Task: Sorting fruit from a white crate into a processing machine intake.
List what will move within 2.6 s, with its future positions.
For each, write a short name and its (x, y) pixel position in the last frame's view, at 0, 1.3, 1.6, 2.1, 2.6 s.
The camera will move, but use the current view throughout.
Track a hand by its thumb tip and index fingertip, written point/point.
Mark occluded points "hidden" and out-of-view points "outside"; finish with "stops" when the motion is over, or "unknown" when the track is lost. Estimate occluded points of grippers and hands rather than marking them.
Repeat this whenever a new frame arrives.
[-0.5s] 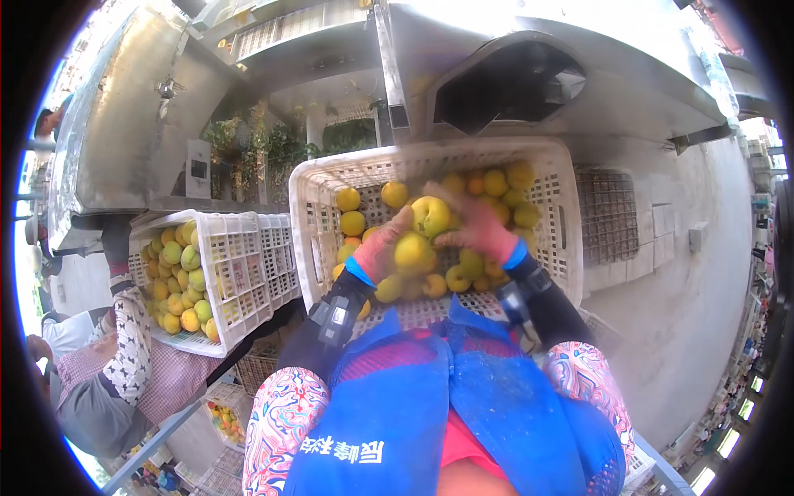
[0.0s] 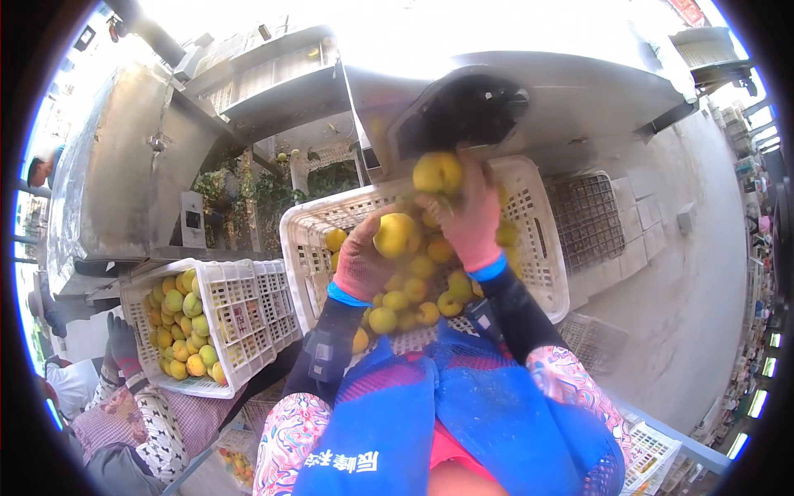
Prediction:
left hand: (400, 236)/(406, 207) (406, 247)/(404, 234) (408, 242)/(401, 222) (363, 231)/(386, 204) (350, 210)/(390, 200)
right hand: (416, 193)/(457, 143) (424, 258)/(419, 243) (414, 272)/(413, 244) (409, 236)/(442, 186) (412, 151)/(441, 118)

